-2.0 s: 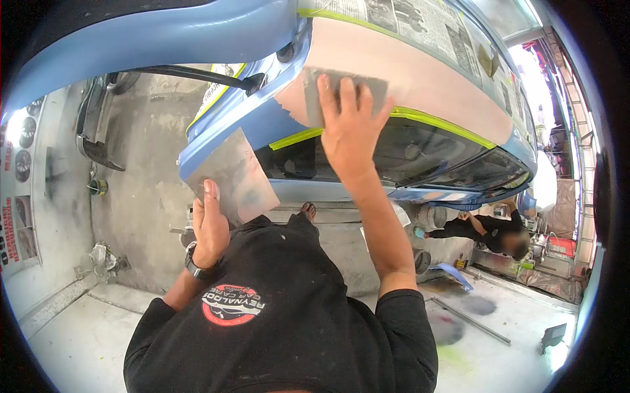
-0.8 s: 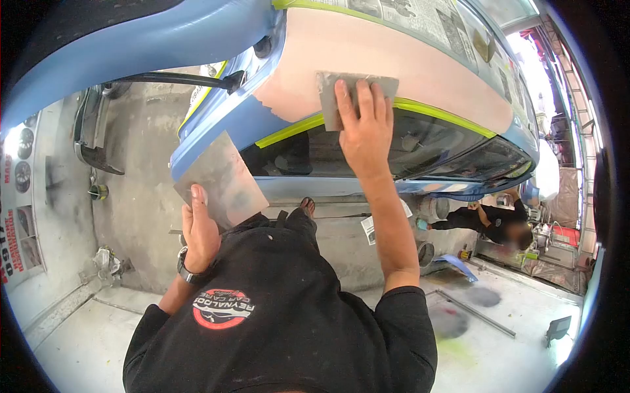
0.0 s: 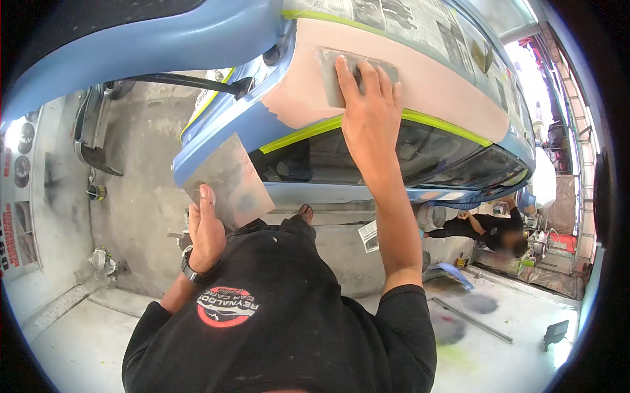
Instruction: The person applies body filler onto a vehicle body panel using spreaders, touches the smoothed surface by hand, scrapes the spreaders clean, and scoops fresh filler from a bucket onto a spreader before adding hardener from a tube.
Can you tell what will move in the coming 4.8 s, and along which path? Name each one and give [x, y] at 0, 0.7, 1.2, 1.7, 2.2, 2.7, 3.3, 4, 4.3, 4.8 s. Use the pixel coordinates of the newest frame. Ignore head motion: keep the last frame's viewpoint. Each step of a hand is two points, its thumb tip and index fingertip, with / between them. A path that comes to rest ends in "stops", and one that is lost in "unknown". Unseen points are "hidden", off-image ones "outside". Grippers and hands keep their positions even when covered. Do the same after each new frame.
large metal filler spreader: [228, 184] [229, 182] [237, 182] [235, 182] [235, 184] [292, 162] [292, 164] [293, 175] [290, 178] [300, 170]
small gray metal filler spreader: [357, 79] [327, 123] [391, 93] [369, 102] [351, 132] [344, 194] [423, 84] [411, 119] [430, 136] [433, 132]
left hand: [199, 187]/[217, 184] [199, 186]/[213, 182] [208, 186]/[221, 180] [208, 187]/[222, 184] [206, 189]/[217, 181] [282, 158]/[286, 145] [276, 165]/[277, 152] [281, 177]/[282, 170] [274, 182]/[274, 174] [289, 171]/[287, 158]
right hand: [351, 94]/[342, 63] [318, 136]/[311, 109] [388, 110]/[384, 79] [364, 118]/[355, 86] [345, 144]/[336, 121] [346, 215]/[335, 171] [428, 100]/[421, 72] [406, 132]/[400, 111] [425, 145]/[424, 120] [430, 139]/[435, 114]

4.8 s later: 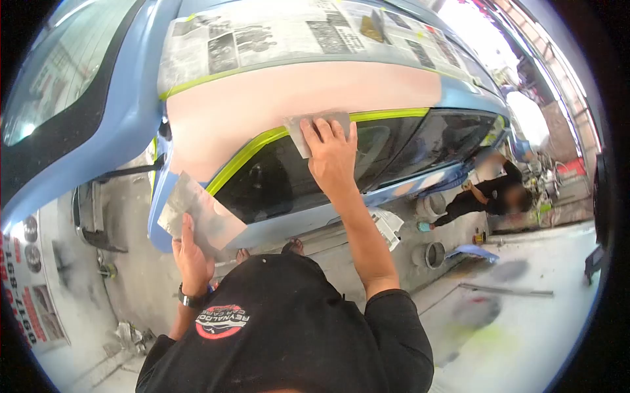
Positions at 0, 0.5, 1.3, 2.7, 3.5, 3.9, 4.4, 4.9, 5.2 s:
large metal filler spreader: [200, 216] [210, 214] [340, 180] [374, 113] [365, 112] [363, 112] [374, 107] [377, 162] [356, 179]
small gray metal filler spreader: [318, 133] [322, 192] [388, 194] [401, 183] [396, 183] [395, 183] [410, 181] [473, 111] [462, 137]
left hand: [187, 220]/[190, 209] [197, 209]/[206, 201] [336, 177]/[338, 178] [365, 109]/[364, 105] [360, 101]/[359, 108] [357, 100]/[358, 105] [367, 101]/[365, 98] [366, 157]/[371, 150] [349, 174]/[354, 168]
right hand: [320, 141]/[311, 116] [331, 207]/[328, 188] [390, 199]/[386, 192] [407, 188]/[399, 179] [404, 183]/[395, 182] [405, 184]/[396, 182] [415, 180]/[408, 177] [473, 113]/[459, 99] [422, 237]/[391, 256]

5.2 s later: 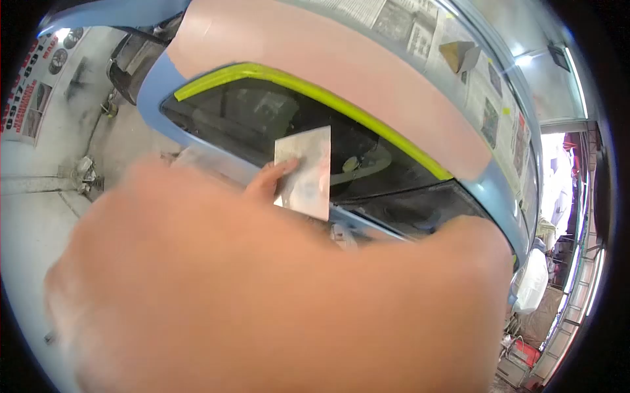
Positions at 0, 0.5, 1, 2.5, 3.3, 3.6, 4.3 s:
large metal filler spreader: [303, 172] [294, 146] [306, 149] [322, 68] [319, 70] stops
small gray metal filler spreader: [434, 218] [223, 240] [379, 220] [451, 112] [445, 107] [459, 118] [457, 119]
left hand: [297, 160]/[313, 161] [286, 154]/[304, 153] [290, 137]/[308, 142] [304, 66]/[300, 54] [295, 61]/[307, 56] [289, 57]/[308, 54] [293, 54]/[311, 52]
right hand: [186, 265]/[141, 239] [244, 254]/[212, 205] [384, 229]/[385, 211] [452, 129]/[448, 95] [447, 126]/[442, 91] [461, 140]/[459, 102] [457, 136]/[457, 104]

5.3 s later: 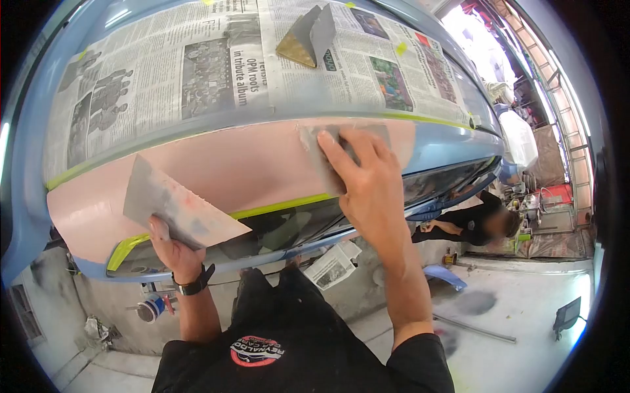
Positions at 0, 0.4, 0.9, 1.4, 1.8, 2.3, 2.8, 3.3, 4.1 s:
large metal filler spreader: [177, 208] [178, 206] [177, 208] [180, 200] [181, 199] [174, 188] [321, 242] [354, 232] [210, 176]
small gray metal filler spreader: [345, 156] [357, 147] [349, 178] [358, 151] [352, 164] [354, 203] [381, 257] [396, 271] [384, 152]
left hand: [144, 221]/[160, 195] [151, 223]/[164, 194] [151, 223]/[165, 195] [151, 213]/[161, 183] [152, 212]/[160, 182] [161, 214]/[153, 183] [309, 246]/[317, 217] [351, 239]/[359, 239] [166, 173]/[209, 155]
right hand: [344, 171]/[325, 140] [364, 159]/[346, 129] [352, 194]/[332, 162] [360, 161]/[345, 131] [353, 174]/[337, 146] [348, 213]/[337, 187] [383, 268]/[380, 248] [384, 284]/[381, 271] [386, 170]/[376, 136]

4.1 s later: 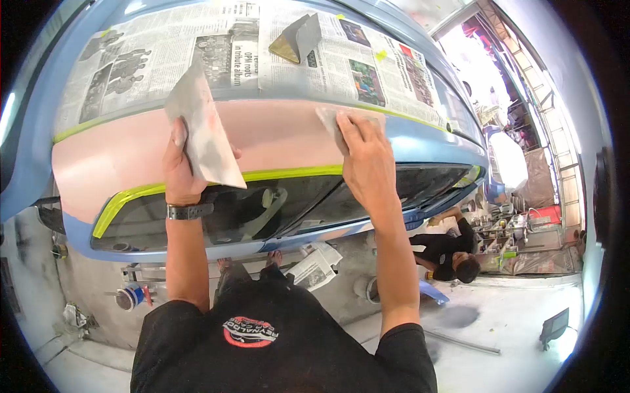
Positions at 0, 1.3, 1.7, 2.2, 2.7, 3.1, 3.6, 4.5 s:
small gray metal filler spreader: [349, 129] [347, 123] [347, 133] [343, 151] [344, 138] [335, 122] [333, 147] [317, 120]
left hand: [171, 120]/[206, 112] [174, 121]/[216, 127] [180, 117]/[218, 128] [175, 122]/[221, 113] [184, 116]/[222, 121] [184, 118]/[224, 126] [183, 116]/[223, 124] [178, 123]/[223, 115]
right hand: [352, 146]/[342, 115] [355, 136]/[344, 108] [355, 152]/[343, 122] [351, 163]/[339, 133] [356, 157]/[345, 128] [339, 134]/[328, 106] [330, 160]/[322, 130] [325, 137]/[304, 104]

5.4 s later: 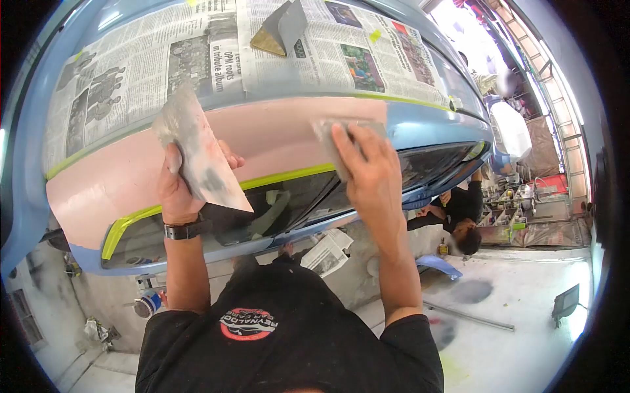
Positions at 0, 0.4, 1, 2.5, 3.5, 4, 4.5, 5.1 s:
large metal filler spreader: [200, 149] [200, 150] [203, 145] [189, 134] stops
small gray metal filler spreader: [348, 146] [344, 121] [349, 171] [368, 112] [367, 132] [363, 139] [358, 118] [361, 159]
left hand: [166, 143]/[210, 143] [166, 144]/[209, 145] [171, 140]/[198, 122] [156, 138]/[188, 116] [161, 137]/[189, 120] [162, 138]/[191, 123] stops
right hand: [355, 163]/[338, 132] [350, 139]/[332, 108] [359, 187]/[350, 154] [390, 127]/[372, 106] [387, 142]/[372, 119] [371, 154]/[360, 126] [373, 132]/[358, 106] [363, 174]/[353, 149]

